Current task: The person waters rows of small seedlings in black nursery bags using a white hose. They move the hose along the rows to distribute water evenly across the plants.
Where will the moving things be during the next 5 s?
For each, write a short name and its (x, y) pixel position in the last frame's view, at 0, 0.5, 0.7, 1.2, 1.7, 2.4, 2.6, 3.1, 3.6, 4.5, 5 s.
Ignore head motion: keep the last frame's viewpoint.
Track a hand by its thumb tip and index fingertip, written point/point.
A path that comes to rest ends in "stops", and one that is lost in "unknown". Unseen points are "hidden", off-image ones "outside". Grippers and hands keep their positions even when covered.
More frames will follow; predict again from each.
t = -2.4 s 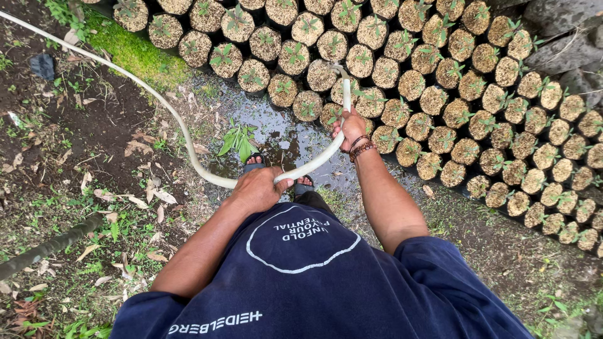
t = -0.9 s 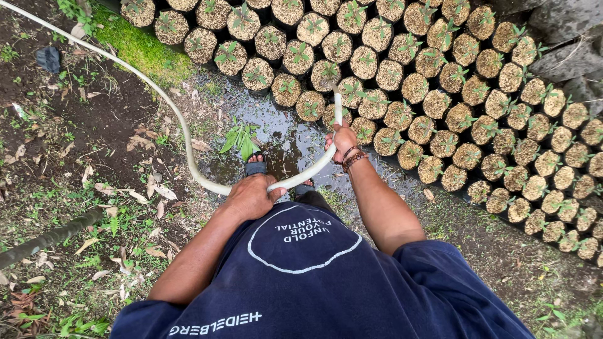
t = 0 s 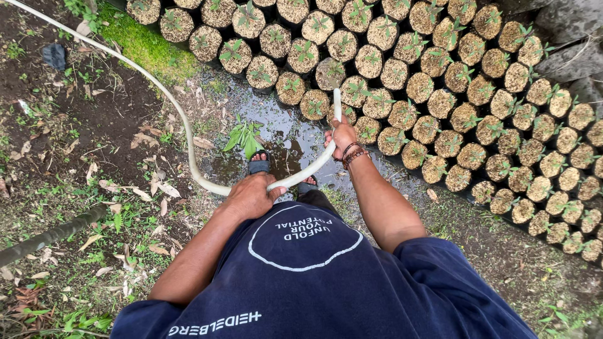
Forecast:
white garden hose: (204, 182) (205, 180) (205, 180) (208, 177) (212, 176) (217, 172) (217, 172) (216, 172) (209, 174) (204, 174) (216, 159)
left hand: (285, 190)/(275, 183) (287, 190)/(278, 186) (288, 191)/(277, 185) (290, 193)/(281, 187) (294, 191)/(285, 186) (300, 193)/(291, 189) (300, 191)/(291, 187) (298, 190)/(289, 185) (291, 193)/(281, 185) (288, 190)/(278, 184) (293, 181)/(283, 173)
right hand: (335, 121)/(337, 113) (339, 122)/(338, 117) (339, 123)/(339, 117) (344, 135)/(344, 129) (347, 135)/(347, 130) (357, 140)/(357, 136) (358, 136)/(359, 131) (355, 136)/(358, 130) (346, 138)/(347, 134) (342, 135)/(342, 130) (353, 135)/(354, 133)

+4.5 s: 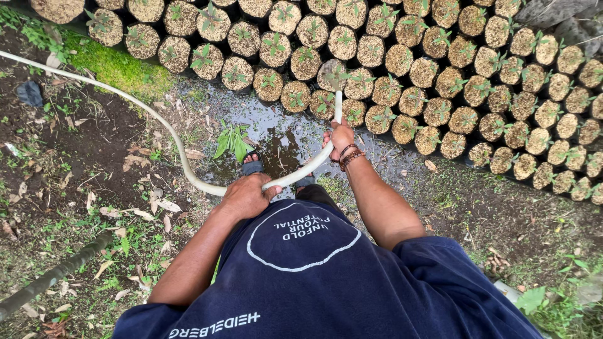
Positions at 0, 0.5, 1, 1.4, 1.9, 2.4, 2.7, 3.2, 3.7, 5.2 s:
white garden hose: (201, 185) (208, 168) (200, 163) (196, 158) (198, 156) (200, 156) (199, 153) (194, 160) (196, 164) (181, 175)
left hand: (281, 189)/(272, 184) (285, 180)/(275, 172) (281, 178)/(270, 170) (276, 178)/(264, 172) (273, 176)/(263, 172) (277, 174)/(265, 171) (277, 173)/(265, 168) (273, 179)/(261, 172) (274, 180)/(262, 175) (260, 186)/(248, 182)
right hand: (335, 122)/(334, 117) (346, 120)/(347, 118) (335, 120)/(337, 118) (331, 124)/(336, 119) (335, 120)/(348, 116) (335, 118)/(348, 115) (334, 121)/(345, 117) (324, 122)/(336, 119) (327, 119)/(340, 115) (307, 125)/(318, 117)

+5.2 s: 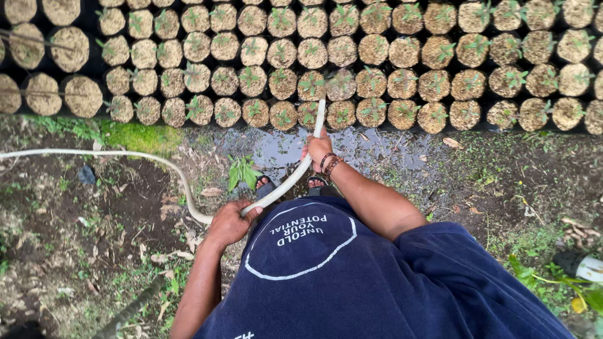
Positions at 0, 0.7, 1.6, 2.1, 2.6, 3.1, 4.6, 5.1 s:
white garden hose: (199, 216) (198, 222) (194, 231) (191, 237) (195, 235) (200, 228) (205, 225) (204, 224)
left hand: (261, 209)/(254, 207) (258, 213)/(251, 211) (250, 218)/(245, 220) (244, 219)/(240, 221) (249, 217)/(244, 217) (254, 212)/(249, 210) (258, 208)/(254, 207) (258, 202)/(256, 199)
right hand: (309, 138)/(320, 127) (302, 140)/(307, 131) (288, 139)/(292, 131) (276, 134)/(281, 122) (283, 131)/(286, 123) (289, 123)/(294, 110) (293, 111)/(303, 95) (291, 97)/(296, 85)

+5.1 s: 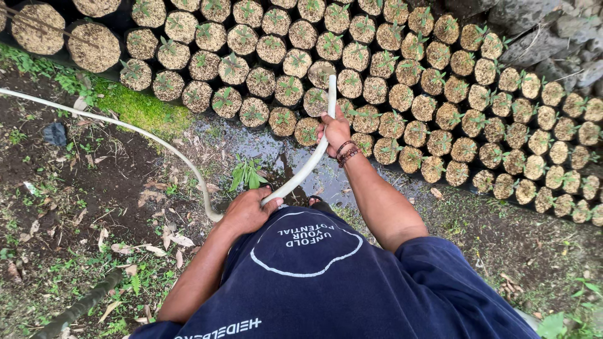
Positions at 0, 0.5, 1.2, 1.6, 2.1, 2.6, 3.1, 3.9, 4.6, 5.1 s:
white garden hose: (210, 213) (212, 210) (204, 212) (204, 212) (201, 210) (203, 211) (195, 215) (192, 216) (206, 205) (206, 203)
left hand: (281, 202)/(275, 199) (288, 198)/(281, 195) (274, 200)/(267, 201) (270, 205)/(261, 208) (279, 204)/(268, 206) (279, 203)/(268, 206) (273, 206)/(263, 207) (269, 206)/(258, 205) (283, 201)/(272, 193) (285, 202)/(276, 199)
right hand: (323, 115)/(328, 106) (335, 110)/(336, 106) (314, 115)/(320, 106) (309, 126)/(323, 114) (318, 128)/(324, 123) (322, 121)/(328, 113) (315, 127)/(320, 120) (313, 129)/(318, 124) (335, 127)/(339, 118) (335, 134)/(338, 130)

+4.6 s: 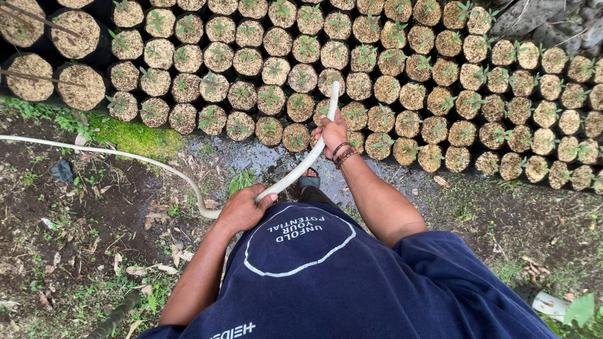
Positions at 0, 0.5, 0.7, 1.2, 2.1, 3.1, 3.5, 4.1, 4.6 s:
white garden hose: (204, 212) (205, 210) (206, 208) (209, 204) (207, 204) (203, 209) (205, 207) (212, 199) (213, 201)
left hand: (276, 197)/(266, 191) (278, 198)/(270, 197) (281, 198)/(274, 196) (285, 195)/(277, 194) (281, 195)/(273, 192) (275, 199)/(267, 197) (278, 199)/(271, 199) (288, 197)/(280, 196) (289, 198)/(280, 199)
right hand: (322, 118)/(326, 108) (324, 125)/(328, 120) (330, 127)/(333, 122) (335, 121)/(344, 113) (331, 120)/(339, 112) (320, 123)/(325, 113) (328, 128)/(332, 122) (342, 128)/(349, 122) (342, 130)/(348, 126)

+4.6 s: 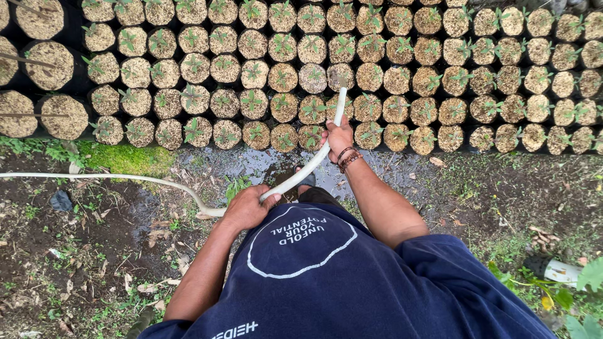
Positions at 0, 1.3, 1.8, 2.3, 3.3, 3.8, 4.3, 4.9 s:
white garden hose: (207, 211) (209, 207) (211, 205) (210, 204) (207, 193) (209, 189) (208, 191) (209, 196)
left hand: (280, 198)/(273, 200) (283, 194)/(275, 194) (285, 194)/(276, 195) (284, 195)/(275, 190) (274, 178)/(266, 179) (273, 175)/(264, 175) (273, 177)/(265, 174) (274, 183)/(266, 182)
right hand: (328, 122)/(333, 116) (334, 115)/(342, 107) (338, 122)/(345, 116) (338, 119)/(349, 110) (324, 92)/(343, 78) (325, 92)/(347, 80) (326, 96)/(346, 84) (323, 104)/(341, 92)

